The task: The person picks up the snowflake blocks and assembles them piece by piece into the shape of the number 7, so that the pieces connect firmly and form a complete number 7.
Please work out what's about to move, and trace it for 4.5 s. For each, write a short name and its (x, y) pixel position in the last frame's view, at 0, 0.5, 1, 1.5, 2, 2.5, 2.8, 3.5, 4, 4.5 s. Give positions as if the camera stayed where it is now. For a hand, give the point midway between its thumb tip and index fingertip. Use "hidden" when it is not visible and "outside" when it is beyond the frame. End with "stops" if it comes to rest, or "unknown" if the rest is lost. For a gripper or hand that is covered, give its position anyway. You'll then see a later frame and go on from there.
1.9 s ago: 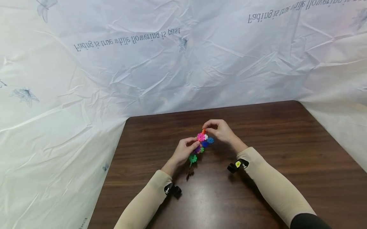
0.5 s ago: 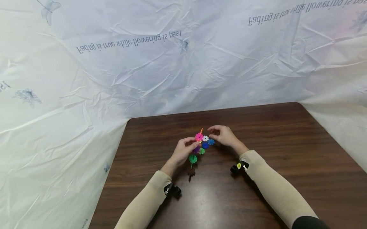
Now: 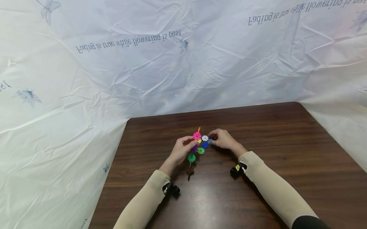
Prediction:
light blue snowflake block: (210, 141) (211, 141) (211, 140) (208, 135) (205, 131) (204, 129) (202, 128) (200, 126) (199, 126) (200, 129)
right hand: (210, 140) (211, 142) (211, 141) (209, 134) (207, 130) (206, 127) (204, 126) stops

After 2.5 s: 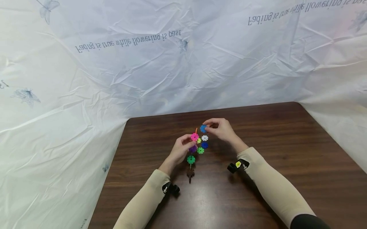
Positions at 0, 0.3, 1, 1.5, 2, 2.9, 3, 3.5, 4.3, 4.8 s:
light blue snowflake block: (204, 128) (202, 127) (199, 126) (199, 126) (200, 129) (199, 131) (200, 131) (199, 132) stops
right hand: (205, 127) (204, 126) (201, 124) (202, 124) (202, 127) (202, 129) (201, 130) (201, 130) (201, 131) (204, 137)

